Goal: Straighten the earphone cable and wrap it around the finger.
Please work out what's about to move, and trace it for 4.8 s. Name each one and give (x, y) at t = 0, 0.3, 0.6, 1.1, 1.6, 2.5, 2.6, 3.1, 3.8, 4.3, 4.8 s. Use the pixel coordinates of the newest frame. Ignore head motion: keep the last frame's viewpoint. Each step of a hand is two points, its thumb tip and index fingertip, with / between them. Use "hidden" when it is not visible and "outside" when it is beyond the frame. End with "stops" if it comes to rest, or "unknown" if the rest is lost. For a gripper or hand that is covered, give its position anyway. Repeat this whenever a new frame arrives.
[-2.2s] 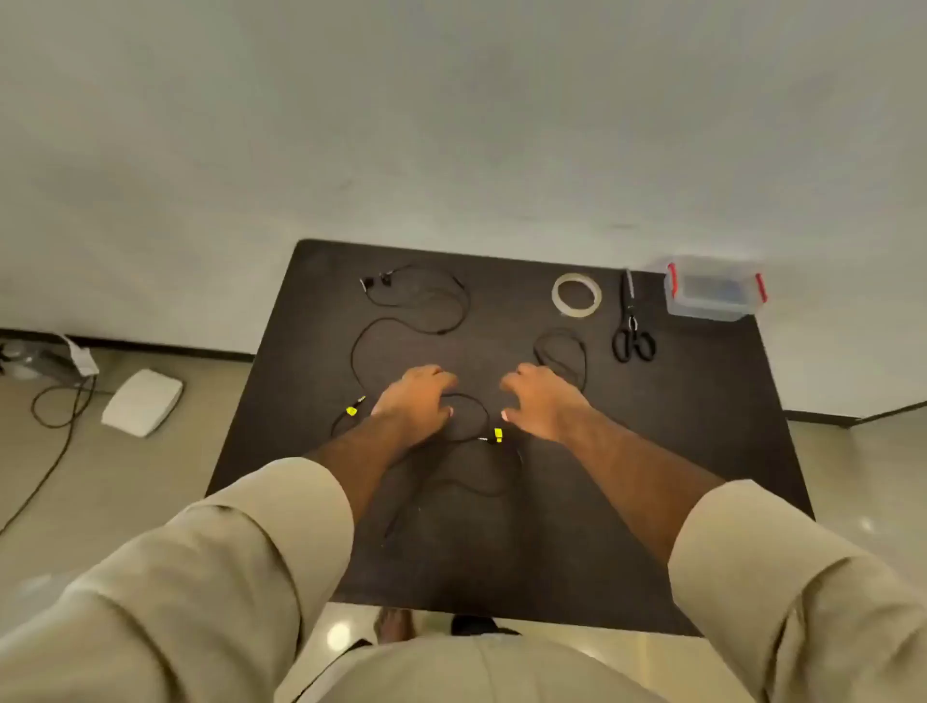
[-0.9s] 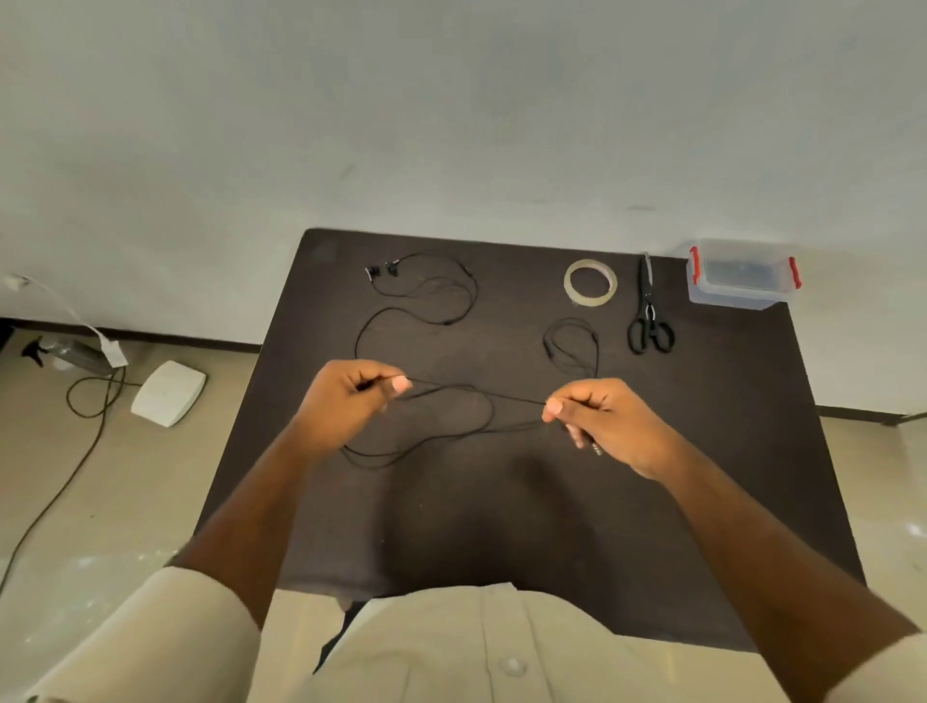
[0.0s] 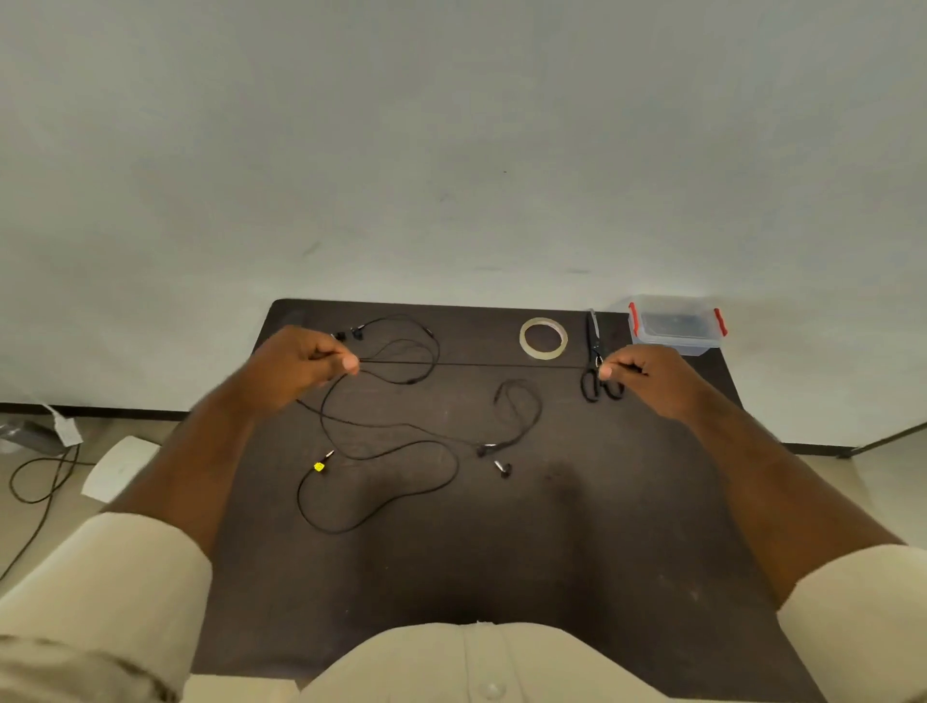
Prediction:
black earphones with yellow tag: (435, 365) (421, 347) (444, 387) (457, 335) (464, 324) (480, 306) (480, 303) (486, 288) (496, 273) (497, 298) (472, 370)
left hand: (359, 360)/(355, 371) (379, 335)/(375, 349) (438, 346)/(436, 357) (419, 332)/(413, 347) (373, 300)/(361, 313) (408, 300)/(400, 313) (431, 305)/(422, 317) (438, 291)/(433, 300) (434, 279)/(425, 286) (347, 299)/(340, 308) (378, 381)/(377, 389)
right hand: (601, 373)/(597, 375) (591, 379)/(594, 395) (511, 354)/(512, 321) (511, 337)/(512, 339) (584, 345)/(584, 348) (557, 311)/(554, 307) (524, 319)/(527, 281) (508, 294)/(505, 294) (495, 281)/(492, 281) (536, 299)/(535, 299) (477, 377)/(480, 379)

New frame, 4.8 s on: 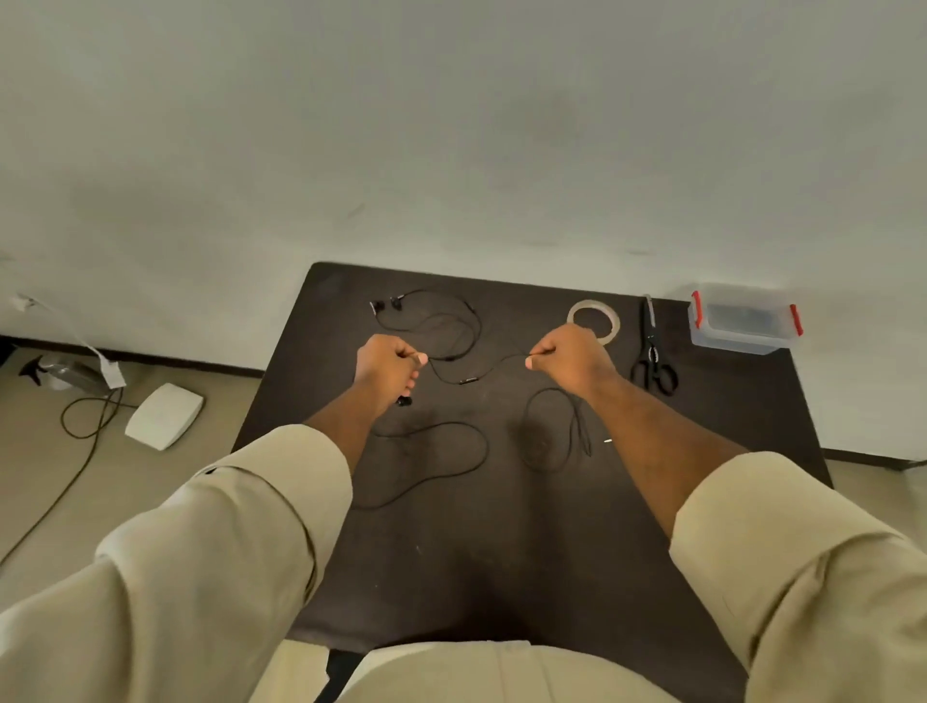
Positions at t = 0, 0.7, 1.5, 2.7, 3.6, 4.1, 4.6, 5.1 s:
black earphones with yellow tag: (521, 355) (531, 425) (555, 421) (571, 304) (599, 353) (600, 368) (563, 250) (569, 206)
left hand: (420, 358)/(418, 367) (503, 382)/(515, 342) (599, 364)/(607, 362) (570, 241)/(586, 244) (578, 358)/(574, 361) (518, 359)/(529, 294) (512, 167)/(541, 188) (522, 231)/(544, 250)
right hand: (526, 362)/(528, 365) (620, 404)/(621, 408) (617, 387)/(623, 378) (559, 360)/(514, 346) (611, 308)/(580, 281) (627, 304)/(598, 334) (601, 385)/(580, 395) (697, 145)/(623, 104)

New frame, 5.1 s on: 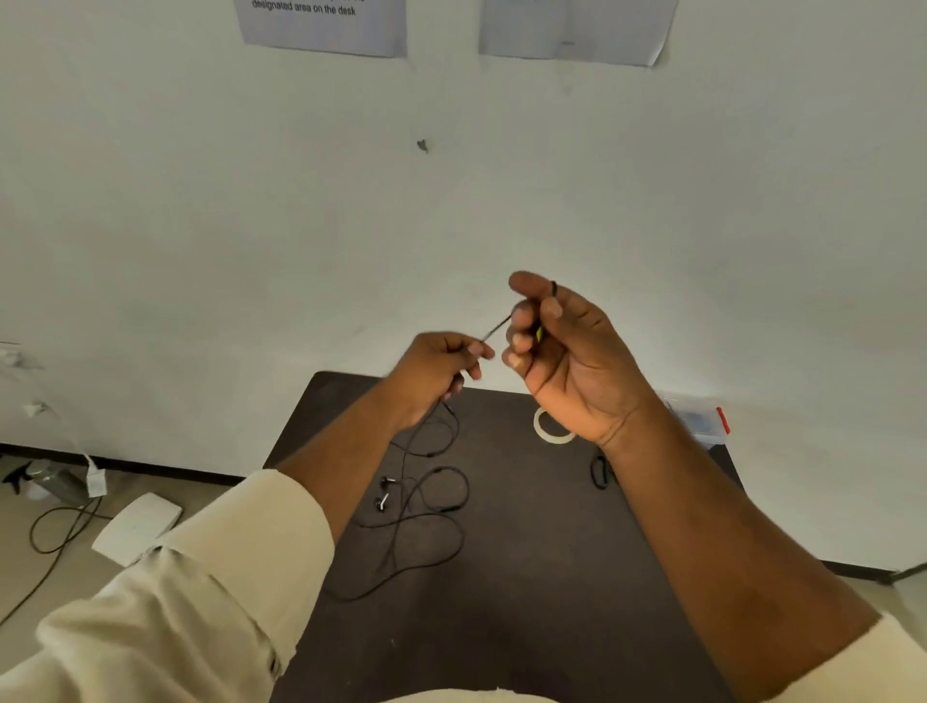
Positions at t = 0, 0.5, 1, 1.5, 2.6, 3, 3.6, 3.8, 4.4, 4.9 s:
black earphones with yellow tag: (497, 329) (492, 356) (511, 346) (528, 361) (509, 341) (499, 376) (502, 382) (507, 381) (497, 376) (494, 410)
left hand: (477, 345)/(491, 357) (472, 358)/(474, 361) (513, 308)/(516, 308) (511, 385)/(512, 407) (507, 380)/(515, 390) (478, 382)/(475, 383) (500, 319)/(503, 313) (501, 323)/(511, 324) (486, 410)/(479, 418) (488, 357)/(493, 348)
right hand: (536, 302)/(505, 282) (513, 336)/(495, 320) (500, 364)/(471, 353) (528, 297)/(510, 277) (509, 301)/(489, 279) (493, 360)/(487, 349) (486, 363)/(460, 368) (499, 351)/(461, 347) (481, 364)/(470, 364) (476, 405)/(452, 405)

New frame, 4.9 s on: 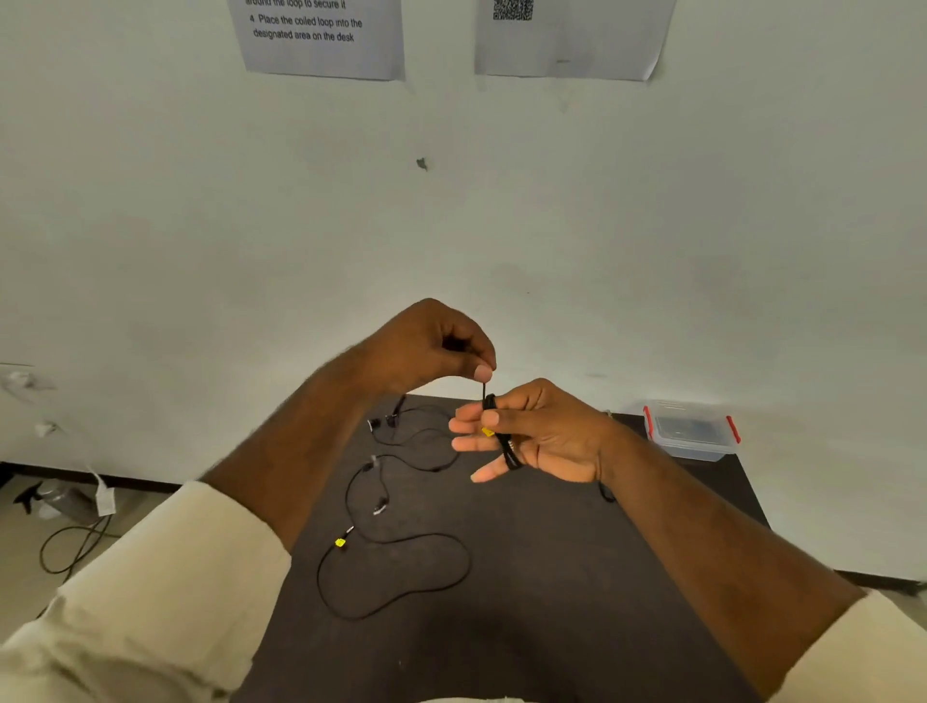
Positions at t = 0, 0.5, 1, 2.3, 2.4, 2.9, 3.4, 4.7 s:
black earphones with yellow tag: (497, 428) (502, 395) (499, 406) (496, 396) (495, 399) (504, 418) (518, 423) (515, 401)
left hand: (489, 373)/(494, 364) (498, 416)/(510, 415) (481, 448)/(480, 455) (501, 418)/(506, 439) (496, 419)/(499, 436) (506, 430)/(491, 398) (485, 395)/(476, 375) (507, 401)/(517, 406)
right hand: (478, 422)/(454, 423) (500, 354)/(469, 341) (484, 397)/(472, 395) (485, 373)/(469, 359) (484, 376)/(471, 364) (492, 390)/(476, 393) (504, 389)/(487, 402) (525, 365)/(508, 368)

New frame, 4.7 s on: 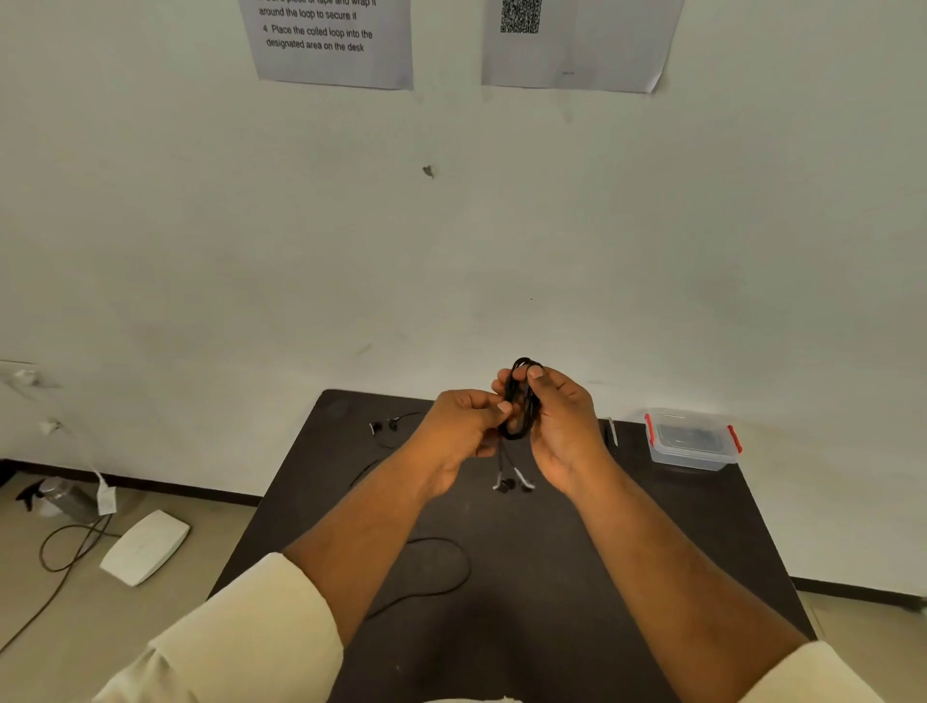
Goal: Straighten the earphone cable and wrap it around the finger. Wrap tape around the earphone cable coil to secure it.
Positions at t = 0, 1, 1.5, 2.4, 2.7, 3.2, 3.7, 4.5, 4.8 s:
black earphones with yellow tag: (517, 406) (522, 385) (507, 403) (528, 437) (535, 445) (571, 454) (530, 431) (556, 438) (552, 437)
left hand: (509, 405)/(519, 411) (504, 391)/(498, 394) (490, 399)/(479, 420) (532, 434)/(519, 460) (527, 450)/(520, 467) (562, 451)/(563, 464) (517, 432)/(520, 449) (546, 440)/(555, 445) (549, 440)/(559, 444)
right hand: (527, 371)/(511, 373) (535, 370)/(522, 366) (564, 414)/(566, 403) (527, 436)/(525, 445) (536, 451)/(544, 455) (566, 457)/(577, 479) (603, 469)/(600, 466) (582, 453)/(580, 454) (571, 451)/(568, 457)

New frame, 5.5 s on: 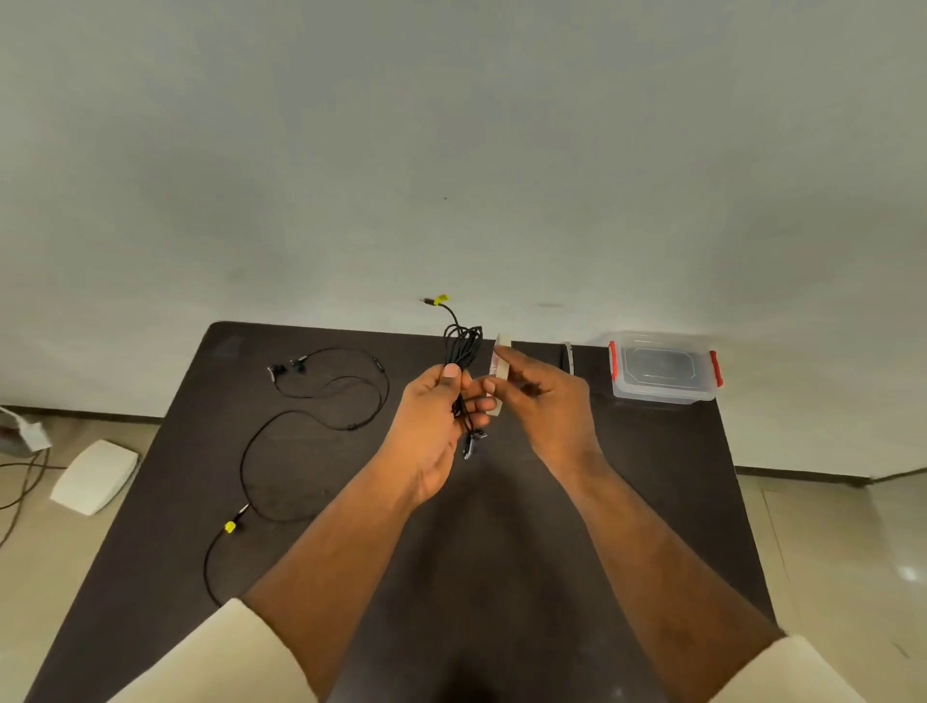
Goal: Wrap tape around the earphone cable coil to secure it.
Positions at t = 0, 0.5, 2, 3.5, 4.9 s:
black earphones with yellow tag: (461, 370) (355, 419) (250, 477) (300, 427) (328, 495)
roll of tape: (498, 377) (409, 453) (319, 540) (343, 485) (368, 541)
left hand: (451, 369)/(473, 383) (345, 414)/(371, 450) (240, 459)/(269, 484) (290, 407)/(318, 430) (350, 483)/(365, 486)
right hand: (488, 382)/(495, 346) (396, 447)/(390, 404) (291, 560)/(302, 556) (340, 477)/(353, 469) (388, 482)/(373, 480)

